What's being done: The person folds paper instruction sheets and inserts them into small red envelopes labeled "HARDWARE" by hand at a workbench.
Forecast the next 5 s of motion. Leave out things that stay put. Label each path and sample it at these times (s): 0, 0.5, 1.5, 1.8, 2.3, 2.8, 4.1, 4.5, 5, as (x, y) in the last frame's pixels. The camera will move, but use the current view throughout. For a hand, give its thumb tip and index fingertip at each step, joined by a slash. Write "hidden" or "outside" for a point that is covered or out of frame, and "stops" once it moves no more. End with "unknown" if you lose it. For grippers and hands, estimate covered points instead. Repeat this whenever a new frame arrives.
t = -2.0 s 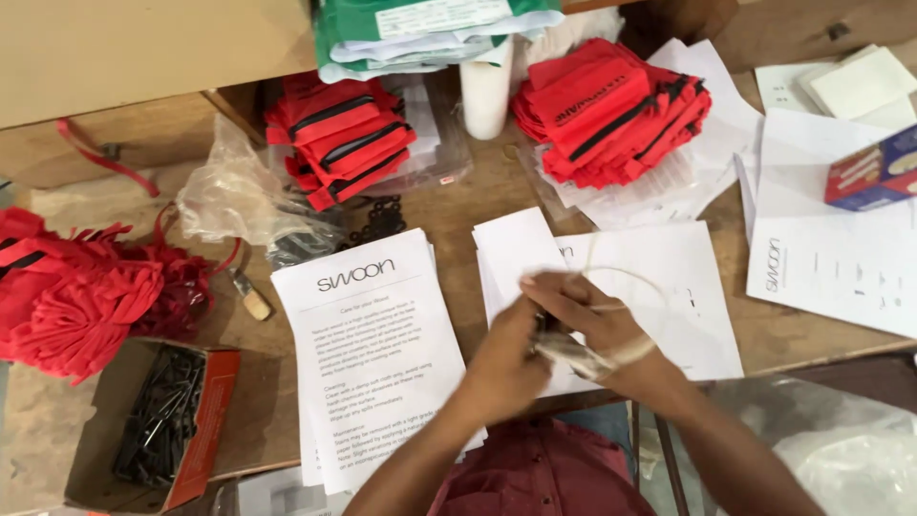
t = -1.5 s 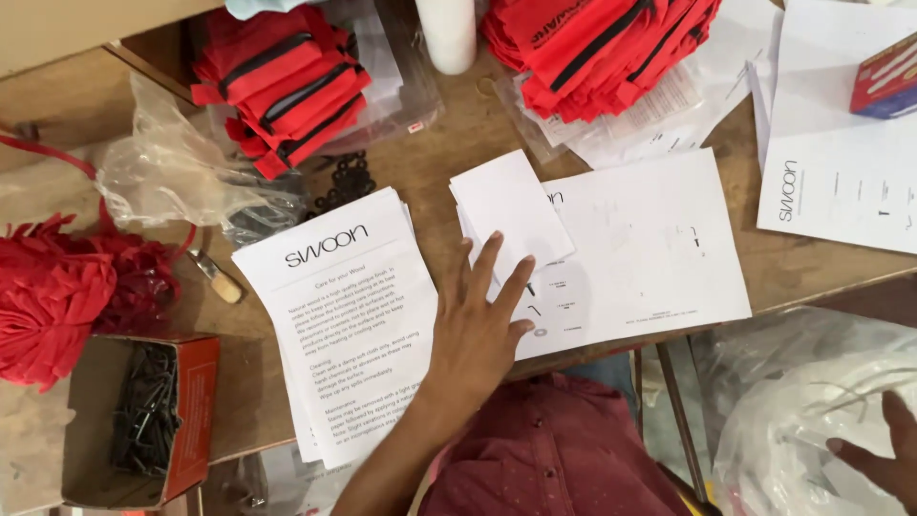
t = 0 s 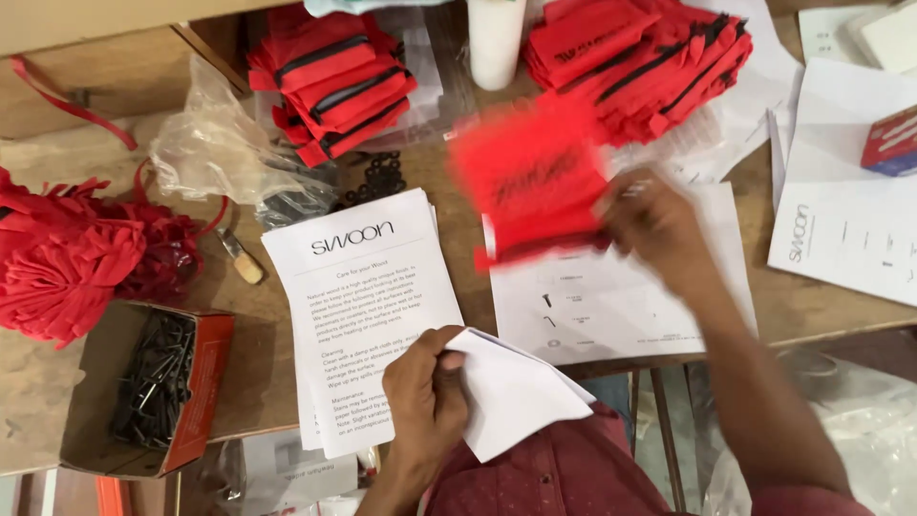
folded white paper: (516, 391) (579, 343) (686, 291) (640, 307) (626, 290) (626, 290) (597, 341) (605, 351) (610, 346)
red HARDWARE zip pouch: (530, 179) (522, 249) (527, 257) (532, 254) (515, 269) (561, 242) (544, 238) (549, 237) (575, 250)
left hand: (448, 342)/(457, 329) (540, 315)/(533, 307) (607, 307)/(595, 276) (593, 296)/(590, 284) (557, 305)/(556, 292) (540, 324)/(539, 303) (565, 297)/(562, 291) (595, 284)/(593, 278) (545, 265)/(489, 229)
right hand: (609, 209)/(615, 202) (571, 276)/(584, 269) (689, 315)/(687, 289) (602, 314)/(598, 297) (579, 304)/(574, 299) (613, 277)/(607, 273) (600, 335)/(612, 294) (598, 333)/(608, 289) (617, 320)/(616, 333)

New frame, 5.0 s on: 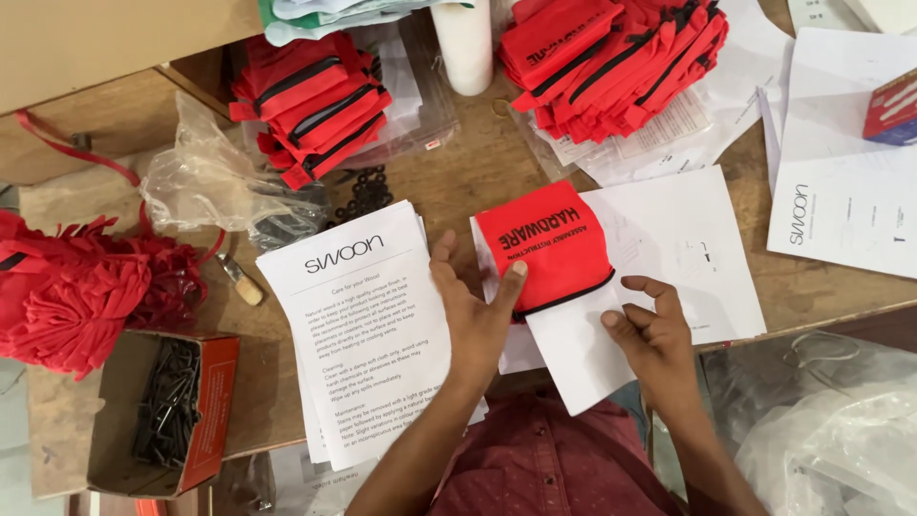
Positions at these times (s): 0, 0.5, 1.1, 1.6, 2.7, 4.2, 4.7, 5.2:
folded white paper: (585, 344) (587, 350) (602, 322) (579, 324) (570, 308) hidden hidden hidden
red HARDWARE zip pouch: (546, 249) (533, 257) (540, 252) (518, 249) (551, 245) (563, 259) (556, 260) (542, 252)
left hand: (520, 266)/(463, 235) (571, 310)/(521, 247) (571, 299)/(514, 262) (562, 301)/(533, 268) (567, 336)/(490, 263) (546, 319)/(524, 277) (553, 332)/(534, 273) (537, 333)/(519, 270)
right hand: (605, 315)/(607, 327) (607, 312)/(614, 322) (624, 316)/(624, 308) (615, 326)/(611, 319) (584, 316)/(592, 292) (591, 319)/(599, 306) (599, 307)/(610, 281) (593, 303)/(595, 286)

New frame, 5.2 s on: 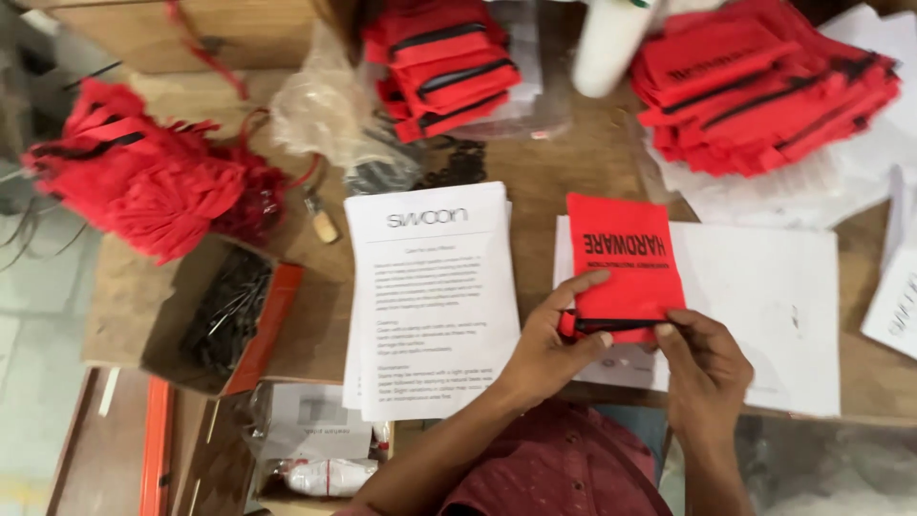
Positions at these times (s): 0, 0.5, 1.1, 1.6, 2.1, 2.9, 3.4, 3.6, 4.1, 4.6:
red HARDWARE zip pouch: (623, 265) (551, 164) (383, 77) (394, 53) (433, 88) stops
left hand: (609, 341)/(607, 274) (564, 321)/(532, 245) (488, 409)/(493, 333) (487, 412)/(494, 345) (478, 357)/(468, 354) (479, 342)/(467, 350) (481, 339)/(470, 350) (483, 339)/(469, 353) (480, 352)/(474, 347) (482, 352)/(474, 350)
right hand: (663, 329)/(669, 314) (596, 205)/(600, 173) (449, 57)/(463, 40) (454, 76)/(460, 70) (563, 197)/(561, 191) (627, 394)/(630, 342) (620, 255)/(630, 200) (619, 257)/(631, 219) (645, 226)/(649, 220) (635, 233)/(628, 219)

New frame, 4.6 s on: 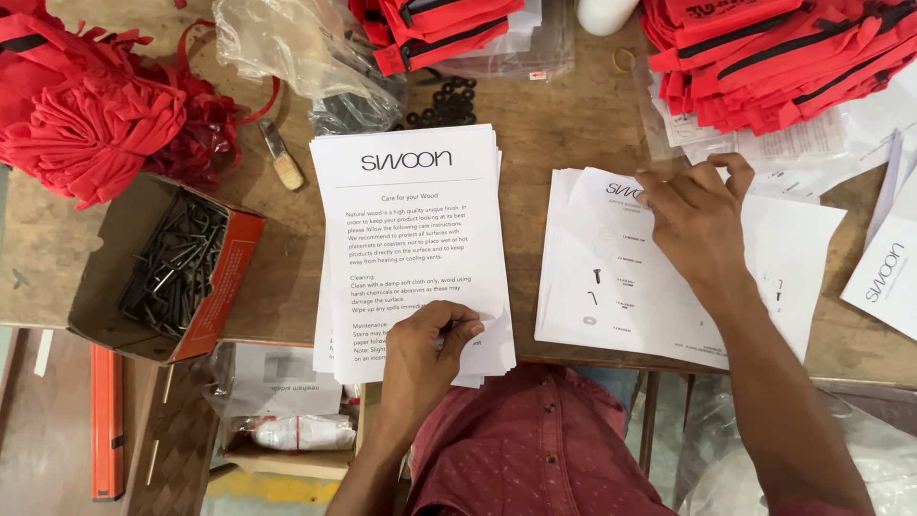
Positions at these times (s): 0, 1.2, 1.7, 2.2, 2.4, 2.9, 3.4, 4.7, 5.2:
Swoon wood care text sheet: (413, 252) (411, 256) (437, 222) (521, 251) (537, 249) (576, 246) (615, 241) hidden hidden
Swoon hardware diagram sheet: (695, 269) (693, 271) (693, 260) (690, 256) (633, 259) (635, 277) (652, 225) (609, 238) (616, 241)
left hand: (477, 323)/(468, 320) (477, 323)/(468, 320) (464, 319)/(467, 324) (545, 374)/(558, 365) (522, 350)/(538, 337) (546, 291)/(487, 230) (485, 260)/(450, 229) (476, 223)/(468, 191) (475, 226)/(473, 199)
right hand: (646, 194)/(642, 179) (647, 197)/(636, 187) (698, 179)/(691, 177) (646, 187)/(624, 170) (575, 197)/(555, 188) (558, 200)/(562, 191) (734, 241)/(769, 200) (723, 247)/(742, 215) (744, 280)/(777, 237)

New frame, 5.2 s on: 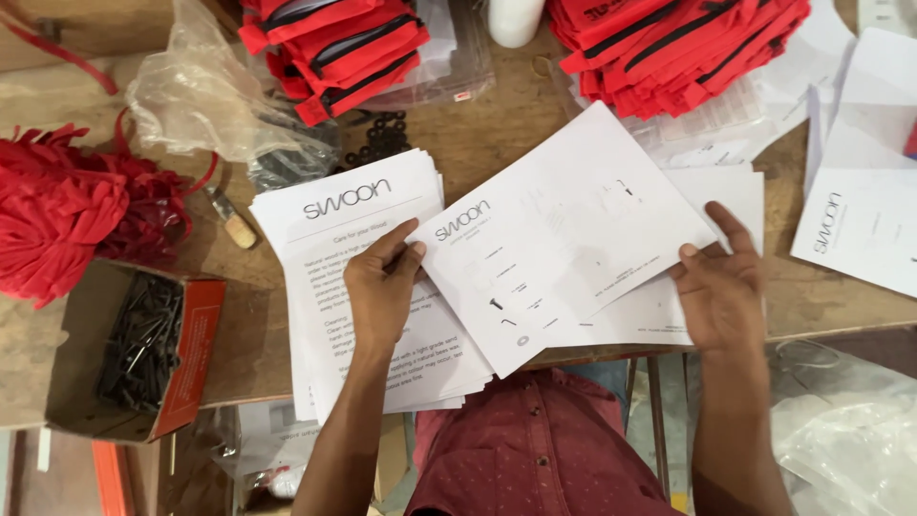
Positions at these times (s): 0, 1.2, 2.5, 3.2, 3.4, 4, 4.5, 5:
Swoon hardware diagram sheet: (562, 236) (504, 268) (509, 270) (512, 268) (504, 271) (507, 273) (554, 195) (532, 230)
left hand: (421, 247)/(416, 222) (422, 248)/(413, 219) (422, 243)/(418, 224) (420, 241)/(417, 222) (419, 241)/(415, 222) (416, 244)/(412, 227) (565, 300)/(568, 251) (536, 320)/(540, 290)
right hand: (684, 253)/(707, 206) (553, 338)/(511, 317) (489, 237)/(496, 192) (600, 338)/(599, 309) (577, 316)/(579, 282) (497, 228)/(500, 173) (610, 224)/(618, 226) (602, 270)/(570, 237)

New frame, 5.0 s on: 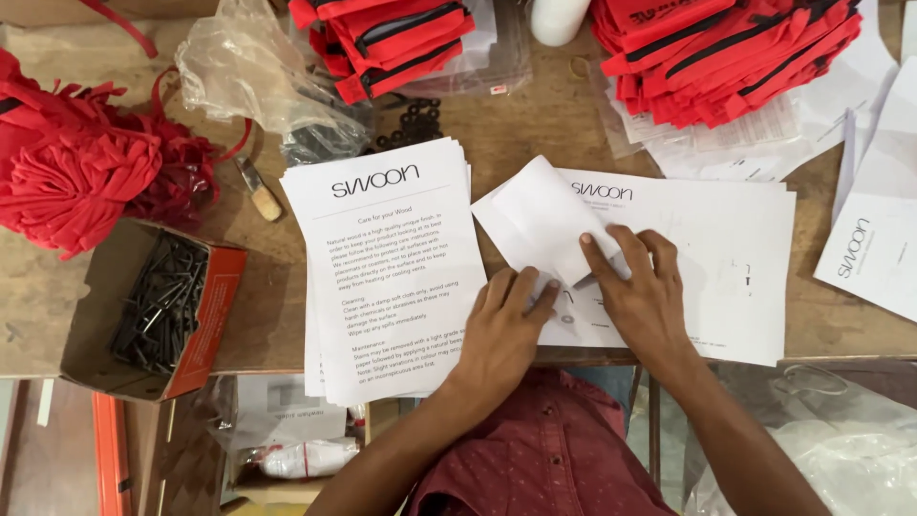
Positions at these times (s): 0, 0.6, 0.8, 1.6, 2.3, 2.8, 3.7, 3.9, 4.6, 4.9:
Swoon hardware diagram sheet: (547, 226) (533, 231) (533, 231) (530, 221) (525, 223) (540, 239) (557, 247) (551, 257) (552, 212) (567, 241)
red HARDWARE zip pouch: (666, 17) (666, 17) (666, 17) (666, 17) (666, 17) (666, 17) (666, 17) outside (547, 276) (551, 199)
left hand: (545, 316)/(551, 287) (532, 314)/(539, 286) (523, 314)/(533, 295) (535, 307)/(541, 282) (556, 284)/(587, 240) (512, 221)/(538, 174) (495, 241)/(498, 237) (496, 255)/(496, 265) (507, 230)/(516, 232) (538, 260)/(540, 265)
right hand: (614, 272)/(585, 236) (605, 275)/(586, 235) (599, 274)/(567, 238) (580, 273)/(551, 236) (622, 292)/(599, 254) (615, 298)/(600, 252) (734, 29)/outside outside (593, 260)/(604, 214) (593, 255)/(620, 230)

